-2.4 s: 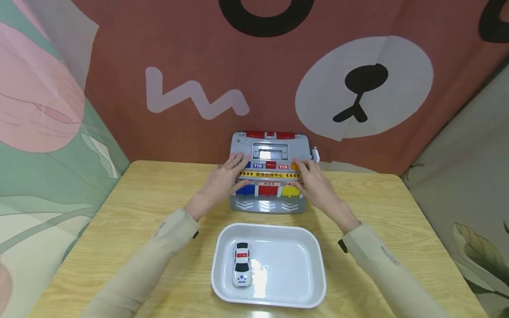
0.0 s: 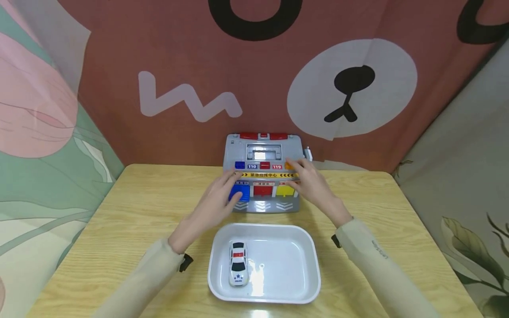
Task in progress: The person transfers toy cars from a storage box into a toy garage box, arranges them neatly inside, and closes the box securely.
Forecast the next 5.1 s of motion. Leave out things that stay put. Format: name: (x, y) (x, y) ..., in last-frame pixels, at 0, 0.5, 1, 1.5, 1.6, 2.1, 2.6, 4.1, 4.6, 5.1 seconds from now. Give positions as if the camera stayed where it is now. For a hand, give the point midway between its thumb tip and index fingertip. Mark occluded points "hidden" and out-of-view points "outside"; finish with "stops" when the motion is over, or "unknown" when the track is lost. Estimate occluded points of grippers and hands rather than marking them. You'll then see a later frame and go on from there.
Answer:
white toy police car: (238, 263) (238, 263) (238, 263) (246, 251) (246, 251) (252, 253) (258, 252) (212, 215) (217, 209) (232, 208)
left hand: (244, 183) (240, 231) (241, 261) (244, 266) (246, 262) (254, 258) (261, 258) (211, 220) (215, 216) (229, 214)

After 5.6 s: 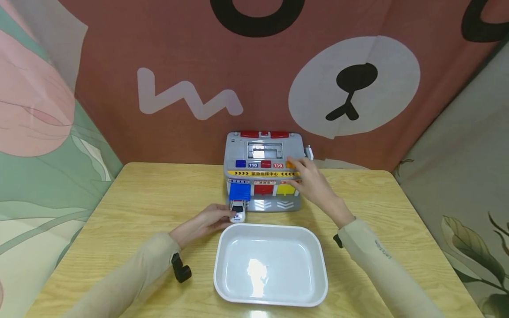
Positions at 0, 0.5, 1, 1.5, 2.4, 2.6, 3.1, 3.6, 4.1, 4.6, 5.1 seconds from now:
left hand: (237, 213) (241, 208) (242, 206) (242, 203) (237, 191) (237, 189) (237, 183) (237, 182) (238, 183) (231, 187) (223, 184)

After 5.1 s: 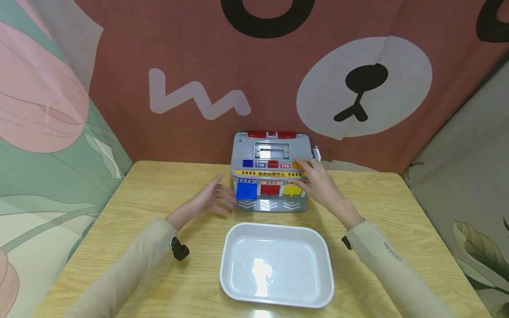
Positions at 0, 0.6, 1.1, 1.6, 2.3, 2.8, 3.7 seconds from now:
left hand: (230, 184) (251, 163) (255, 171) (258, 175) (255, 168) (261, 175) (264, 170)

